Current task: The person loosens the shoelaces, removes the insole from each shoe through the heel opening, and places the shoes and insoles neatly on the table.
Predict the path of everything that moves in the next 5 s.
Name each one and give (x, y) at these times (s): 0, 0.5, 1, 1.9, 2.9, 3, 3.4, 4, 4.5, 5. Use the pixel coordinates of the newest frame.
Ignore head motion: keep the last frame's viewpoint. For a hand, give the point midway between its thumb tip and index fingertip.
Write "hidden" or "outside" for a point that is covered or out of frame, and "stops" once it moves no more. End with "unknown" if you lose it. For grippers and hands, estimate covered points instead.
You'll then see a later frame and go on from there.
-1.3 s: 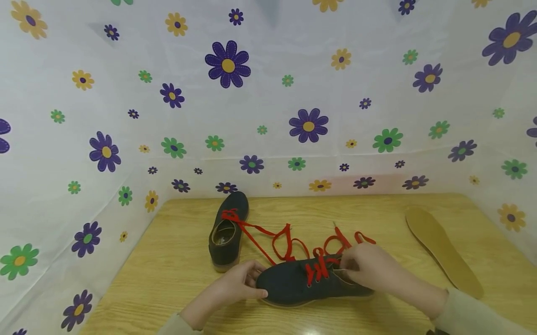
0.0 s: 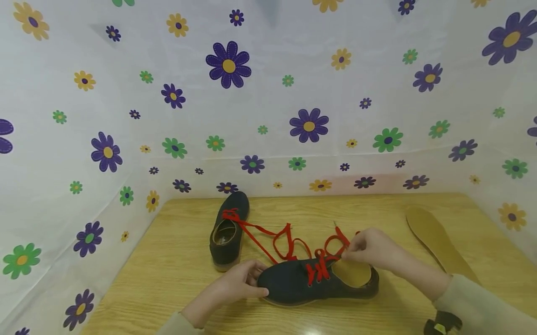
right hand: (332, 255) (339, 257) (345, 256) (347, 256) (347, 264) (347, 264) (349, 262) (353, 261) (360, 260) (366, 262)

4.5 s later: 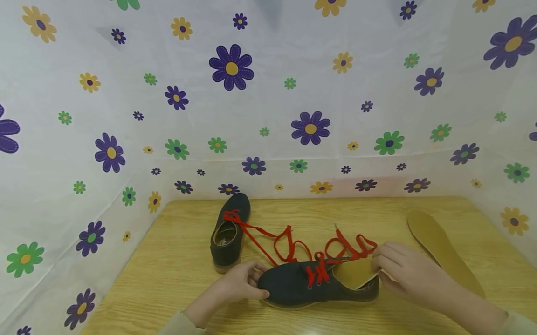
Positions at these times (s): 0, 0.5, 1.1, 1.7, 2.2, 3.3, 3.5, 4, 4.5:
tan insole: (347, 274) (348, 274) (350, 274) (353, 273) (357, 271) (365, 269) (368, 267) (372, 265) (378, 263)
right hand: (360, 263) (367, 264) (372, 263) (379, 261) (384, 261) (398, 257) (400, 256) (406, 252) (411, 251)

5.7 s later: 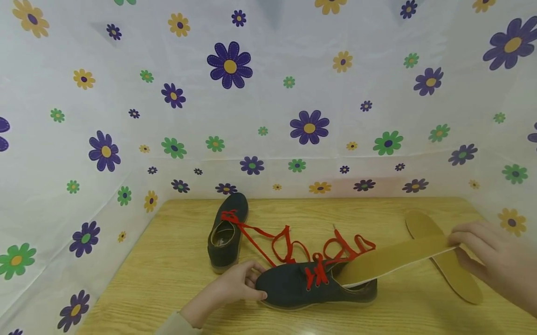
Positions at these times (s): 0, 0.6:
tan insole: (395, 256) (411, 246)
right hand: (433, 242) (453, 228)

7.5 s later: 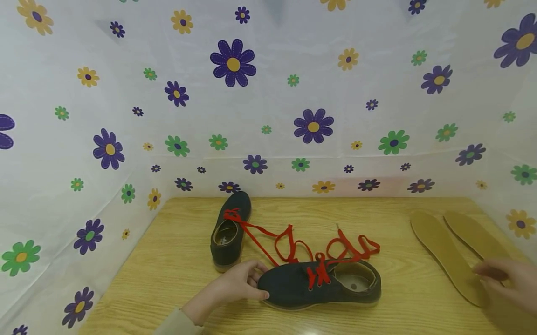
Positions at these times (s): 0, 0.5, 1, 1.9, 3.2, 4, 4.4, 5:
navy shoe with red laces: (318, 285) (318, 285) (318, 285) (318, 286) (318, 286) (319, 276) (317, 256) (318, 245)
left hand: (261, 278) (261, 278) (261, 278) (261, 278) (260, 278) (258, 252) (258, 222) (265, 206)
right hand: (457, 268) (418, 264) (390, 264) (353, 260) (344, 255) (346, 266) (347, 257) (345, 249)

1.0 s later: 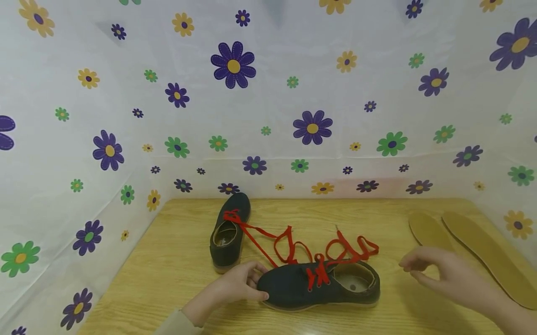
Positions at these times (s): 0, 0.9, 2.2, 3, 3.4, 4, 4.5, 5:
navy shoe with red laces: (318, 286) (318, 286) (318, 286) (318, 277) (317, 257) (317, 246) (315, 235) (312, 229)
left hand: (260, 279) (260, 279) (260, 279) (258, 253) (258, 223) (265, 207) (267, 202) (268, 200)
right hand: (389, 265) (352, 261) (343, 256) (345, 266) (347, 257) (344, 250) (335, 240) (330, 232)

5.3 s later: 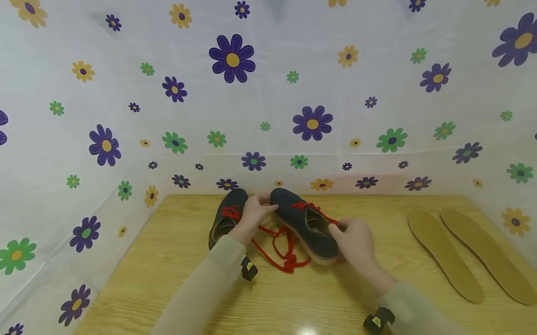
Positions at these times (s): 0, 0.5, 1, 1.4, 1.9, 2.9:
navy shoe with red laces: (305, 224) (297, 229) (290, 230) (283, 231) (277, 229) (276, 229)
left hand: (267, 199) (270, 205) (271, 217) (265, 216) (260, 216) (258, 226)
right hand: (320, 226) (306, 234) (294, 235) (284, 235) (277, 234) (286, 237)

